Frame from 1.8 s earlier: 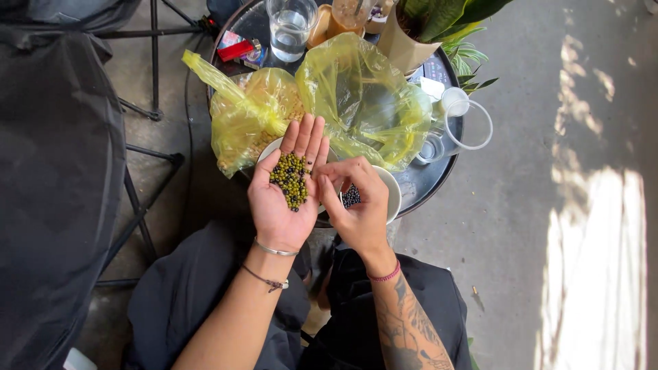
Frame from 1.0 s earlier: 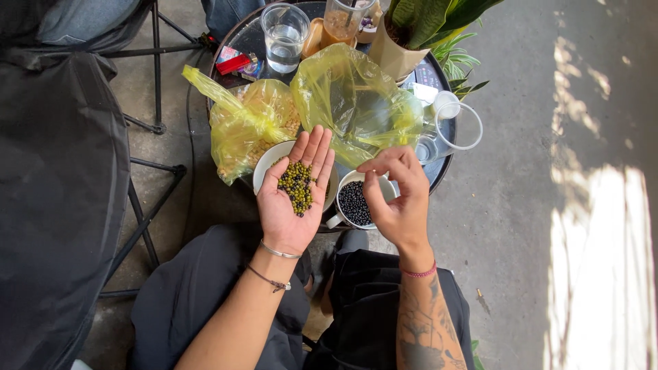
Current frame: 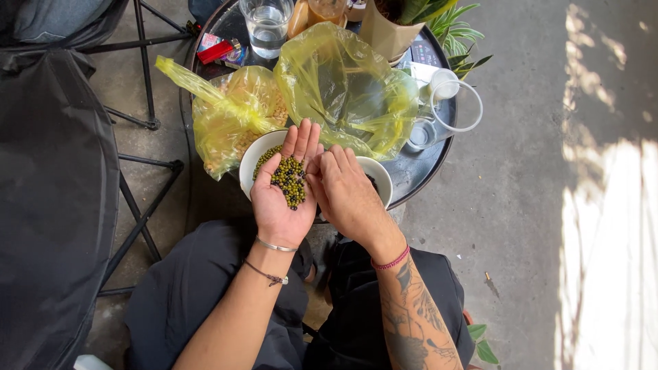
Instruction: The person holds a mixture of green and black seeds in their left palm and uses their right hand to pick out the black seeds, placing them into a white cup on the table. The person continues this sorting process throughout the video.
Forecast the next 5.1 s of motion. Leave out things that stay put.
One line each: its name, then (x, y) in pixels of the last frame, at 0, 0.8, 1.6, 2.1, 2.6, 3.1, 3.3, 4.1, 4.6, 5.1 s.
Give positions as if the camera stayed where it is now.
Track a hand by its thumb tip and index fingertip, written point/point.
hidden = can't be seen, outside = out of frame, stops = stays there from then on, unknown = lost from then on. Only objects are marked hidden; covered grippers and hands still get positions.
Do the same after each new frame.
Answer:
handful of mixed green and black seeds: (290, 181) (252, 171) (271, 176) (278, 178) (271, 176) (274, 176) (275, 176) (274, 178) (266, 175) (286, 179)
left hand: (279, 155)/(296, 126) (235, 146)/(243, 113) (256, 149)/(267, 115) (265, 153)/(277, 120) (257, 149)/(267, 117) (259, 149)/(270, 116) (261, 150)/(272, 116) (260, 151)/(271, 118) (253, 150)/(262, 116) (275, 150)/(296, 117)
right hand: (311, 180)/(320, 177) (397, 155)/(395, 162) (291, 176)/(290, 163) (298, 174)/(301, 171) (335, 173)/(329, 171) (293, 167)/(286, 158) (291, 166)/(284, 158) (298, 157)/(296, 155) (338, 170)/(333, 161) (296, 163)/(291, 152)

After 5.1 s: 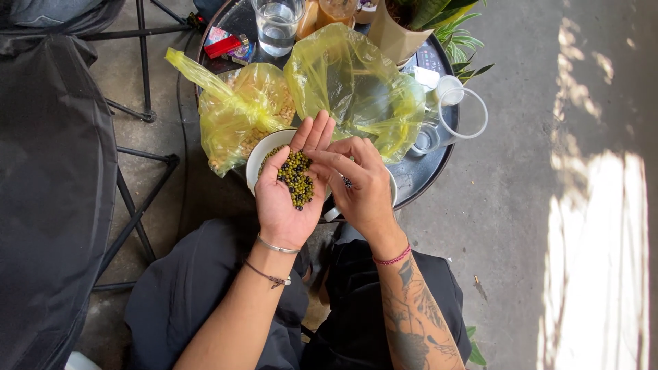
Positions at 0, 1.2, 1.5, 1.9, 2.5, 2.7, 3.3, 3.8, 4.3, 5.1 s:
left hand: (288, 148)/(310, 116) (287, 149)/(307, 117) (288, 148)/(307, 115) (289, 149)/(309, 114) (290, 151)/(310, 119) (290, 151)/(309, 120) (287, 151)/(303, 119) (283, 146)/(298, 114) stops
right hand: (311, 163)/(307, 152) (337, 169)/(333, 163) (315, 171)/(310, 164) (314, 170)/(310, 161) (312, 176)/(317, 163) (313, 176)/(315, 163) (315, 171)/(314, 163) (371, 169)/(368, 169) (312, 171)/(306, 167) (316, 171)/(309, 168)

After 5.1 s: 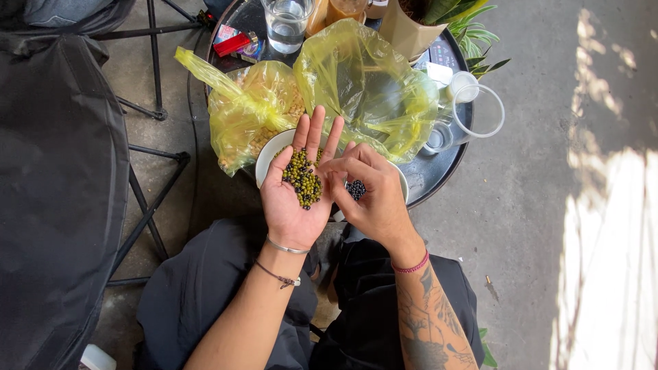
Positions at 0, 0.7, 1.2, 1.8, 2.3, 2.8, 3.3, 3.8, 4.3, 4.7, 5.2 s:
left hand: (292, 148)/(305, 113) (296, 149)/(311, 115) (293, 149)/(311, 116) (292, 149)/(305, 116) (295, 148)/(314, 115) (296, 150)/(318, 117) (296, 150)/(314, 117) (291, 147)/(305, 115) (295, 146)/(308, 117) (297, 146)/(312, 119) (305, 150)/(324, 121)
right hand: (326, 172)/(318, 169) (321, 167)/(315, 159) (317, 165)/(316, 161) (372, 162)/(375, 160) (326, 172)/(320, 164) (324, 170)/(318, 164) (345, 165)/(345, 164) (369, 165)/(368, 160) (332, 175)/(317, 168) (328, 168)/(318, 160) (319, 162)/(317, 159)

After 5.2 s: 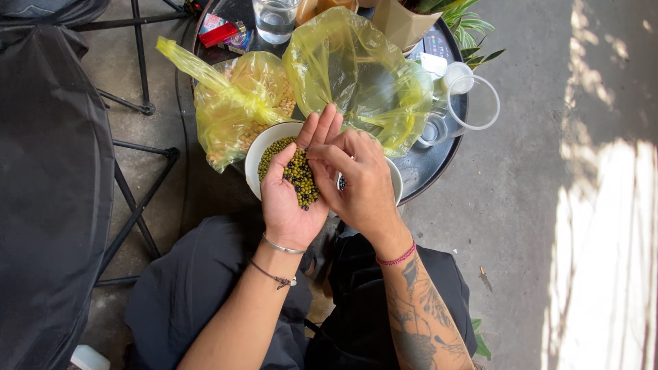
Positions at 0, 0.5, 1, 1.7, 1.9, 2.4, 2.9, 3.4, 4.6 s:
handful of mixed green and black seeds: (301, 178) (301, 176) (305, 178) (314, 181) (316, 180) (311, 178) (313, 181) (312, 180) (302, 177)
left hand: (296, 145)/(316, 114) (295, 143)/(313, 114) (301, 144)/(327, 110) (313, 145)/(340, 114) (315, 147)/(339, 115) (311, 147)/(331, 111) (310, 144)/(344, 114) (309, 145)/(339, 115) (294, 141)/(316, 105)
right hand: (311, 157)/(309, 154) (396, 168)/(389, 160) (319, 153)/(312, 142) (326, 153)/(335, 151) (328, 152)/(334, 153) (359, 159)/(354, 161) (329, 160)/(321, 152) (331, 158)/(339, 160) (327, 161)/(319, 156)

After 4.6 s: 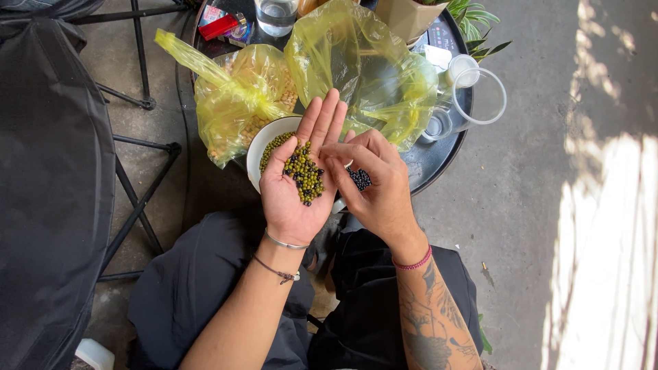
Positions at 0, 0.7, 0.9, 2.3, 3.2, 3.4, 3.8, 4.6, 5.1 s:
handful of mixed green and black seeds: (304, 173) (250, 161) (242, 160) (240, 158) (241, 159) (241, 159) (262, 163) (299, 170) (306, 173)
left hand: (296, 137)/(319, 99) (234, 129)/(244, 84) (224, 127)/(235, 82) (222, 128)/(233, 85) (222, 127)/(234, 86) (224, 128)/(234, 86) (249, 130)/(264, 91) (294, 138)/(316, 103) (302, 140)/(323, 105)
right hand: (330, 157)/(321, 152) (318, 174)/(314, 163) (316, 170)/(311, 163) (316, 180)/(311, 170) (315, 168)/(315, 182) (314, 166)/(310, 174) (357, 156)/(349, 160) (314, 156)/(314, 154) (386, 164)/(369, 162)

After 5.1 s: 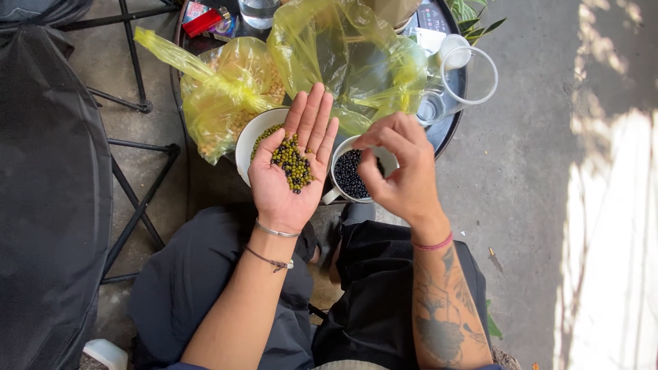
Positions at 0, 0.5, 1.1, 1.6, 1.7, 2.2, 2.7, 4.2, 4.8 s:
handful of mixed green and black seeds: (292, 163) (291, 164) (277, 160) (272, 160) (273, 161) (281, 162) stops
left hand: (285, 131)/(305, 94) (283, 130)/(305, 95) (266, 125)/(282, 84) (258, 126)/(276, 84) (261, 126)/(281, 86) (272, 130)/(287, 92) (275, 134)/(290, 97) (268, 128)/(284, 92) (271, 129)/(292, 98)
right hand: (370, 149)/(353, 148) (305, 151)/(304, 145) (364, 141)/(351, 135) (289, 162)/(287, 150) (290, 162)/(285, 149) (299, 154)/(301, 158) (306, 156)/(306, 157) (300, 163)/(290, 160) (302, 162)/(292, 169)

